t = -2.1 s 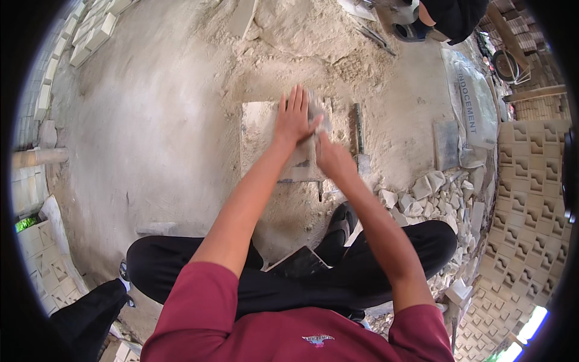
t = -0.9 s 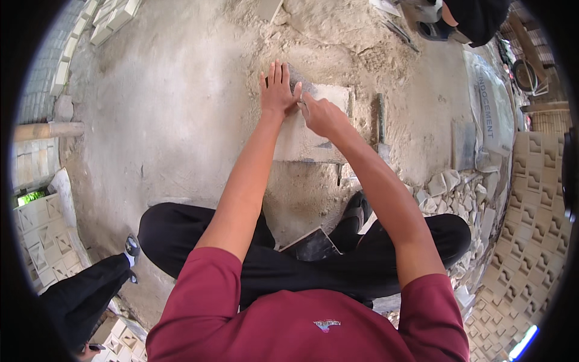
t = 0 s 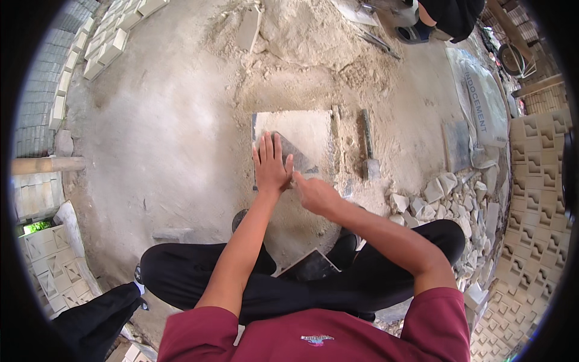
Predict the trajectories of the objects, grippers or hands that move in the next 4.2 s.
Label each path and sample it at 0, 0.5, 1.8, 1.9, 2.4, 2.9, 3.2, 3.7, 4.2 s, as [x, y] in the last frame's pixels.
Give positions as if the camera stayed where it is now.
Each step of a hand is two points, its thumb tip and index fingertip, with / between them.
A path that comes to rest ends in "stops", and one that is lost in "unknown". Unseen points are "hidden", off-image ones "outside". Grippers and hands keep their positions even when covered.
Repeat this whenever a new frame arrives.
metal trowel with rectangular blade: [291, 159] [282, 165] [273, 133] [266, 117] [271, 128] [304, 128] [311, 155] [324, 143] [284, 125]
left hand: [291, 153]/[275, 132] [279, 157]/[262, 138] [270, 129]/[253, 112] [264, 115]/[248, 99] [269, 124]/[252, 107] [299, 124]/[284, 104] [309, 146]/[297, 124] [326, 142]/[314, 119] [287, 122]/[274, 102]
right hand: [300, 181]/[298, 171] [289, 185]/[285, 166] [286, 154]/[288, 150] [279, 139]/[281, 134] [281, 148]/[288, 144] [307, 149]/[317, 145] [311, 174]/[320, 172] [327, 166]/[335, 163] [289, 148]/[299, 145]

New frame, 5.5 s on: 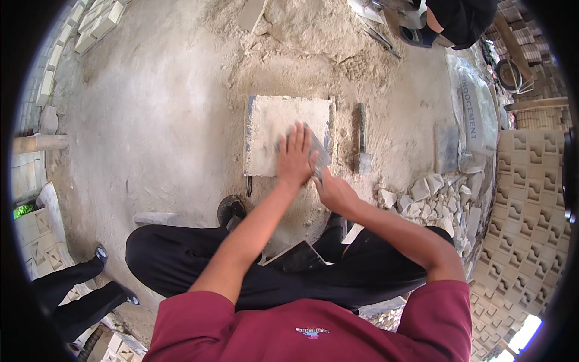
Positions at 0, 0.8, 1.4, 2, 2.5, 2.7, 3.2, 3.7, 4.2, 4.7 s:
metal trowel with rectangular blade: [314, 156] [317, 90] [302, 115] [280, 119] [275, 132] [267, 155] [275, 154] [277, 127] [302, 116] [274, 120]
left hand: [315, 146]/[305, 122] [309, 83]/[295, 67] [232, 102]/[250, 100] [224, 117]/[250, 113] [222, 122]/[228, 112] [209, 123]/[213, 113] [250, 124]/[246, 108] [294, 101]/[285, 79] [313, 89]/[304, 67] [277, 91]/[264, 72]
right hand: [315, 173]/[323, 170] [323, 108]/[331, 112] [312, 146]/[319, 142] [294, 139]/[301, 139] [296, 166]/[300, 156] [292, 188]/[294, 173] [299, 178]/[300, 173] [303, 147]/[305, 144] [324, 132]/[327, 129] [297, 134]/[299, 131]

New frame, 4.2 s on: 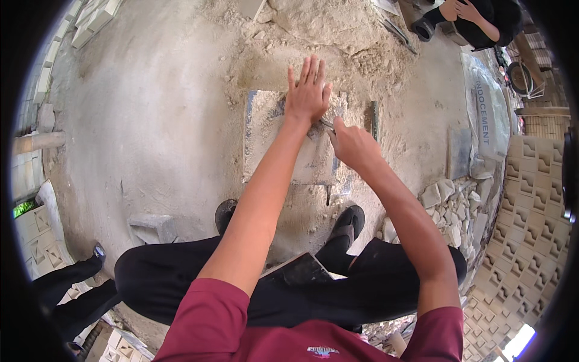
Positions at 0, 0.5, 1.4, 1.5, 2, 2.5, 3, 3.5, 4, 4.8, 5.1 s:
metal trowel with rectangular blade: [312, 118] [281, 121] [277, 127] [288, 161] [321, 155] [320, 122] [285, 113] [275, 132] [294, 100] [358, 102] [356, 113]
left hand: [325, 88]/[317, 63] [285, 89]/[272, 67] [281, 89]/[265, 68] [286, 127]/[269, 105] [323, 117]/[307, 94] [334, 89]/[323, 66] [292, 84]/[278, 60] [273, 105]/[257, 82] [296, 77]/[282, 55] [281, 78]/[271, 68] [278, 103]/[260, 83]
right hand: [336, 138]/[340, 133] [307, 139]/[309, 135] [304, 133]/[307, 129] [314, 171]/[314, 165] [338, 161]/[343, 153] [341, 135]/[345, 130] [302, 134]/[313, 128] [295, 149]/[301, 142] [305, 112]/[315, 105] [372, 114]/[381, 118] [365, 125]/[374, 128]

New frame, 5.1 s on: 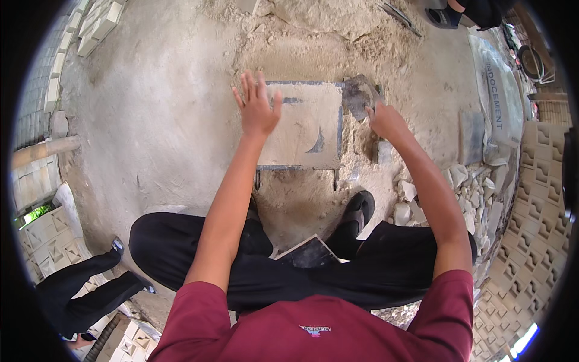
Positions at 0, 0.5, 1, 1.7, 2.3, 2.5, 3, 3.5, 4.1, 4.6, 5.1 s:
metal trowel with rectangular blade: [359, 97] [343, 80] [298, 58] [313, 115] [298, 142] [310, 98] [329, 115] [315, 145] [280, 155] [308, 139] [329, 114]
left hand: [278, 93]/[259, 75] [270, 95]/[251, 80] [269, 93]/[252, 80] [245, 105]/[239, 94] [303, 116]/[290, 90] [315, 74]/[302, 50] [337, 88]/[326, 62] [319, 119]/[306, 93] [276, 129]/[257, 107] [306, 112]/[289, 88] [331, 95]/[317, 71]
right hand: [369, 109]/[379, 111] [355, 94]/[363, 95] [318, 69]/[325, 65] [332, 138]/[345, 137] [304, 161]/[320, 159] [315, 113]/[331, 114] [339, 128]/[353, 130] [324, 161]/[339, 158] [290, 169]/[306, 168] [318, 152]/[333, 151] [343, 132]/[356, 135]

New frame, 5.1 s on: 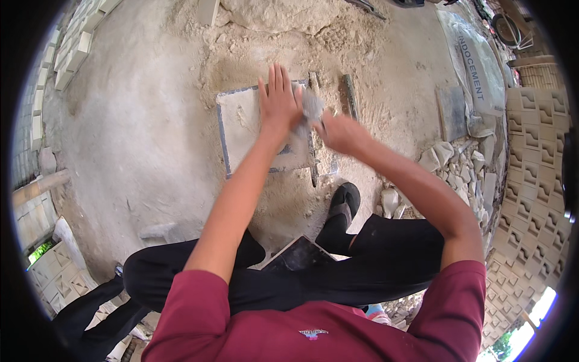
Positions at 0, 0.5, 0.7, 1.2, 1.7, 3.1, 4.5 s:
metal trowel with rectangular blade: [301, 110] [286, 110] [290, 166] [259, 147] [252, 104] [316, 143] [286, 169]
left hand: [302, 91]/[284, 68] [284, 94]/[267, 72] [284, 143]/[265, 120] [255, 125]/[236, 104] [250, 84]/[230, 66] [314, 120]/[299, 94] [281, 139]/[262, 118]
right hand: [317, 127]/[332, 128] [298, 127]/[315, 129] [300, 177]/[315, 172] [268, 160]/[286, 156] [261, 115]/[282, 117] [326, 158]/[339, 157] [297, 178]/[313, 173]

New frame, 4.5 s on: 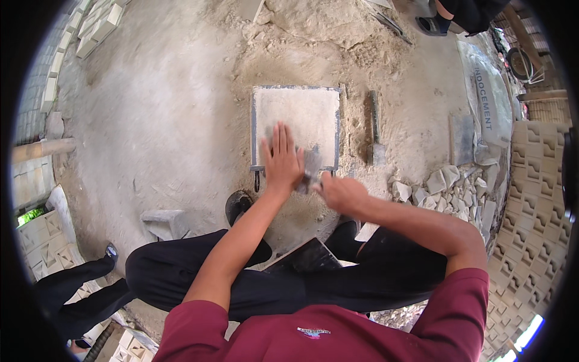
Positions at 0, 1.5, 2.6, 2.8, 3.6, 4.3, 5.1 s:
metal trowel with rectangular blade: [303, 170] [332, 137] [326, 146] [323, 171] [319, 175] [290, 166] [285, 162]
left hand: [300, 142]/[284, 119] [338, 123]/[327, 96] [334, 141]/[326, 113] [329, 169]/[322, 141] [322, 171]/[315, 143] [294, 161]/[278, 135] [287, 148]/[271, 124]
right hand: [314, 179]/[328, 177] [347, 151]/[360, 151] [338, 160]/[351, 162] [337, 187]/[349, 184] [332, 190]/[343, 187] [304, 180]/[319, 177] [297, 169]/[312, 164]

